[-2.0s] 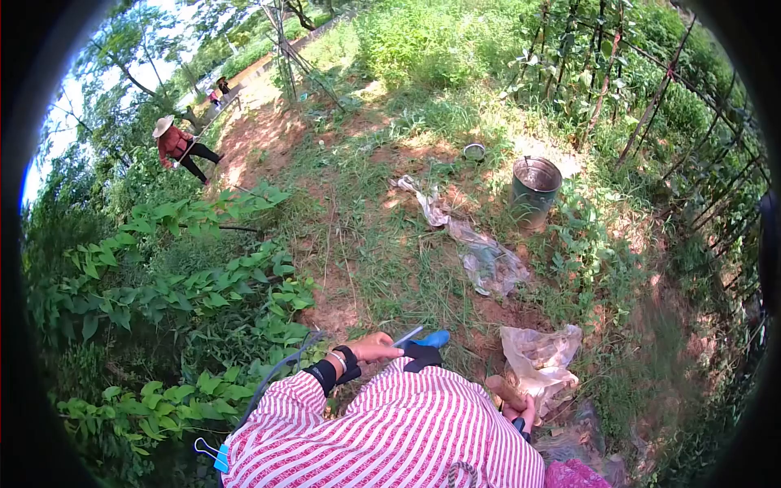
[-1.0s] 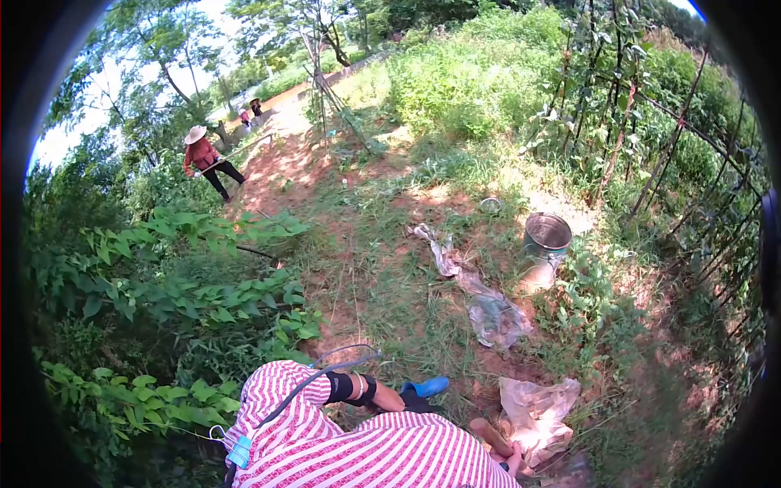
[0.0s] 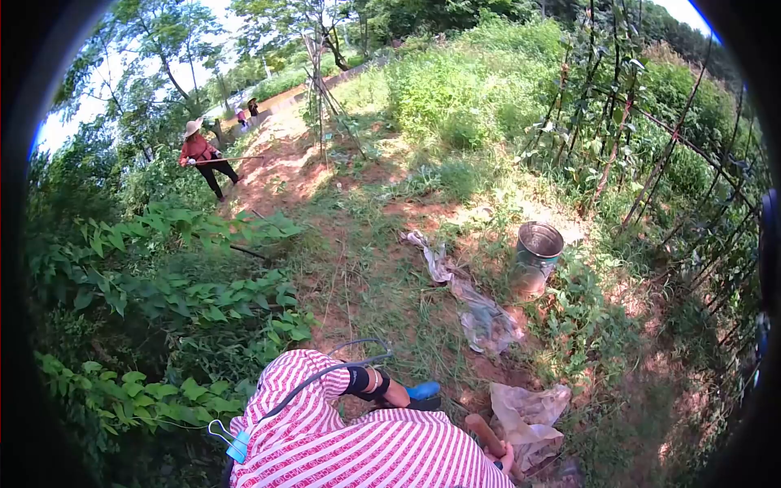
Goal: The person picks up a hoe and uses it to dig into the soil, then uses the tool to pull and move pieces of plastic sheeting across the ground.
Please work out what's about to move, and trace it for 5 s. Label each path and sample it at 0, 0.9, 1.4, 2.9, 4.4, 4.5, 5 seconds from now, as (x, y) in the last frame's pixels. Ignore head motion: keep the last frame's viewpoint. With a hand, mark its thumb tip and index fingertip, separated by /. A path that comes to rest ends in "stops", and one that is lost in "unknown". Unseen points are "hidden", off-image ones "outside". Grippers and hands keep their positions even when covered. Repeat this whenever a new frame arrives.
wooden-handled hoe: (486, 434) (492, 436) (488, 435) (522, 468) (572, 458) (573, 458) outside
left hand: (414, 411)/(397, 413) (416, 407)/(395, 404) (419, 400)/(414, 396) (488, 423)/(486, 418) (587, 404)/(577, 399) (587, 403)/(578, 399) (532, 485)/(537, 468)
right hand: (511, 443)/(506, 445) (514, 445)/(508, 448) (512, 442)/(508, 445) outside outside outside (530, 473)/(519, 467)

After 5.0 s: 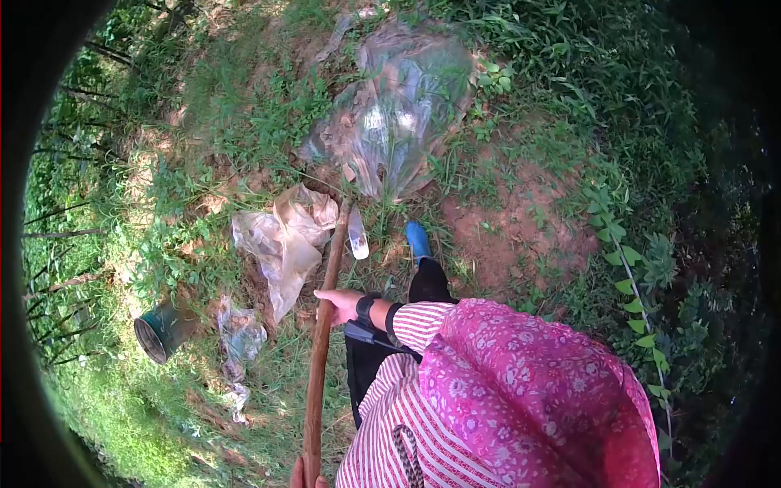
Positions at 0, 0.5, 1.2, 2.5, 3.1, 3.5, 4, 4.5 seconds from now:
wooden-handled hoe: (326, 311) (437, 230) (469, 228) (459, 238) (418, 265) (464, 227) (450, 257) (456, 242)
left hand: (308, 474)/(291, 457) (373, 411)/(364, 408) (408, 352)/(399, 352) (390, 360)/(384, 362) (360, 387)/(347, 390) (389, 337)/(380, 339) (370, 346)/(354, 346) (358, 336)/(347, 341)
right hand: (316, 293)/(318, 305) (416, 235)/(417, 243) (443, 239)/(445, 247) (431, 249)/(432, 257) (386, 285)/(389, 292) (437, 230)/(438, 240) (418, 263)/(419, 267) (427, 247)/(427, 252)

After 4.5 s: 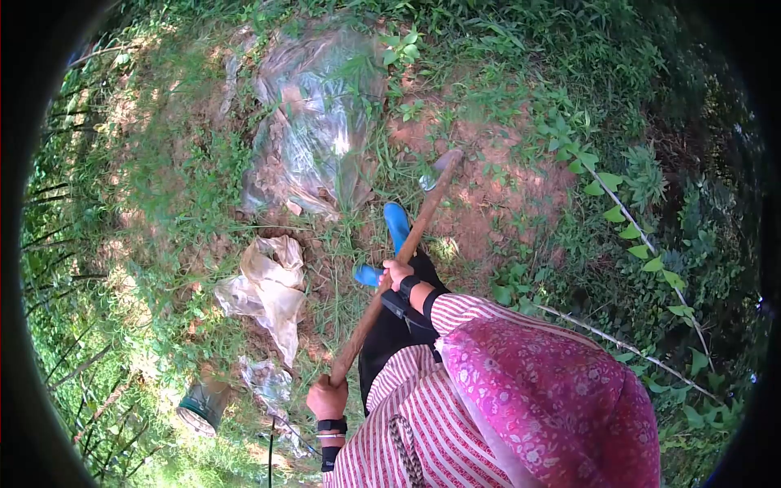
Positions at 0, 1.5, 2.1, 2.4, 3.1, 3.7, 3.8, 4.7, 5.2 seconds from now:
wooden-handled hoe: (406, 251) (422, 212) (452, 206) (493, 212) (469, 246) (512, 194) (514, 189) (526, 117) (473, 161)
left hand: (340, 379)/(332, 387) (386, 343)/(378, 359) (379, 353)/(369, 360) (405, 338)/(390, 348) (356, 347)/(335, 346) (386, 302)/(369, 303) (389, 295)/(372, 296) (410, 222)/(392, 227) (365, 301)/(348, 310)
right hand: (384, 261)/(386, 266) (399, 225)/(402, 229) (416, 228)/(419, 234) (464, 213)/(463, 220) (444, 231)/(444, 235) (490, 190)/(490, 196) (490, 188)/(489, 194) (511, 114)/(511, 122) (444, 173)/(445, 179)

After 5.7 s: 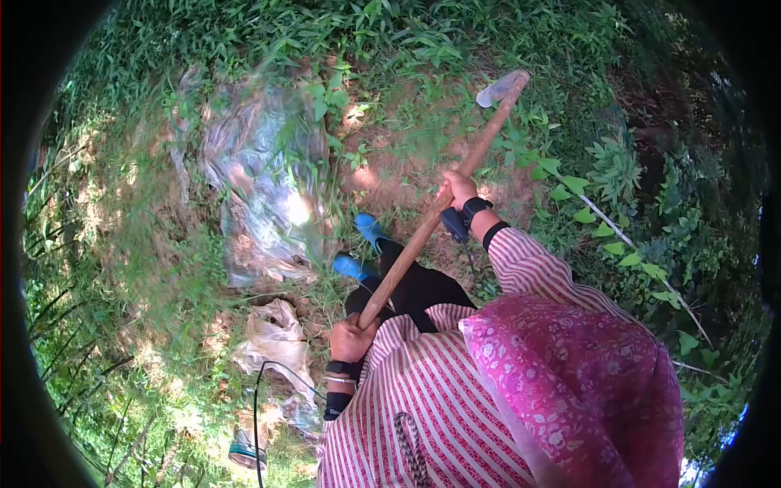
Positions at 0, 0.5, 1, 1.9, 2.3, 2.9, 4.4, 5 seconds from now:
wooden-handled hoe: (454, 185) (384, 269) (389, 241) (410, 185) (415, 122) (385, 189) (394, 125) (381, 144)
left hand: (377, 322)/(364, 326) (318, 388)/(304, 391) (321, 388)/(308, 395) (352, 348)/(345, 358) (364, 284)/(355, 294) (357, 358)/(359, 369) (374, 254)/(371, 278) (368, 307)/(366, 319)
right hand: (445, 171)/(447, 176) (377, 249)/(378, 258) (372, 246)/(375, 251) (391, 199)/(395, 203) (398, 130)/(402, 135) (365, 227)/(370, 231) (378, 138)/(382, 142) (363, 172)/(367, 177)

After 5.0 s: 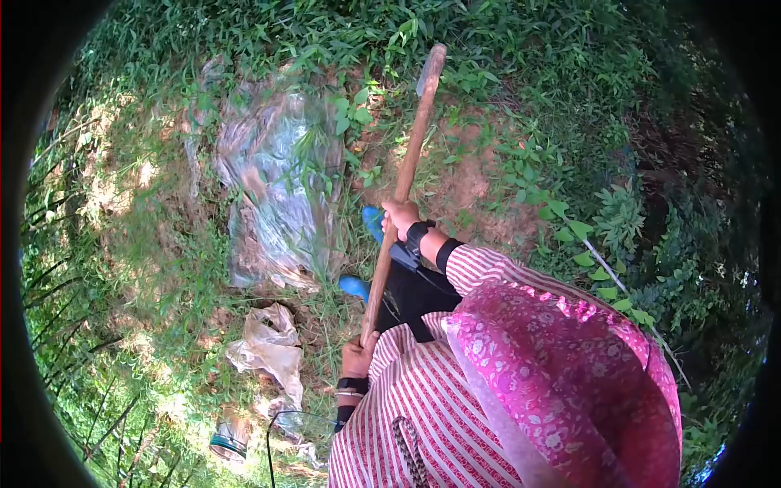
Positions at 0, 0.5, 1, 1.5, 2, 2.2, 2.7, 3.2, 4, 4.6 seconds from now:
wooden-handled hoe: (405, 181) (398, 270) (416, 190) (392, 251) (412, 179) (395, 240) (393, 185) (387, 270) (393, 199) (409, 157)
left hand: (375, 336)/(372, 346) (348, 403)/(345, 413) (384, 333)/(377, 343) (363, 403)/(362, 409) (386, 316)/(379, 330) (366, 385)/(365, 398) (376, 331)/(373, 341) (367, 406)/(365, 417) (379, 329)/(366, 342) (379, 297)/(365, 306)
right hand: (383, 204)/(387, 210) (372, 298)/(373, 298) (394, 204)/(397, 210) (367, 288)/(370, 290) (394, 194)/(395, 200) (372, 275)/(375, 276) (376, 198)/(379, 204) (367, 298)/(369, 302) (370, 229)/(374, 234) (392, 164)/(396, 171)

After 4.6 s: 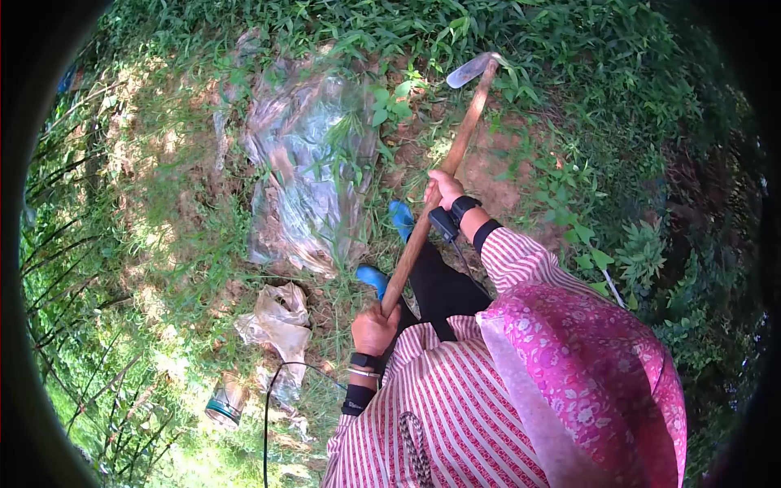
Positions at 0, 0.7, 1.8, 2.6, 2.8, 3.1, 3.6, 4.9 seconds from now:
wooden-handled hoe: (447, 171) (398, 253) (405, 233) (402, 239) (411, 212) (387, 267) (405, 239) (434, 221)
left hand: (397, 310)/(382, 316) (381, 393)/(372, 402) (379, 364)/(368, 372) (377, 374)/(368, 382) (379, 349)/(367, 357) (372, 406)/(362, 414) (369, 369)/(359, 377) (391, 337)/(379, 336)
right hand: (428, 172)/(432, 180) (380, 274)/(384, 278) (387, 245)/(391, 251) (382, 261)/(386, 267) (392, 218)/(397, 224) (372, 280)/(377, 286) (392, 231)/(396, 238) (427, 197)/(431, 204)

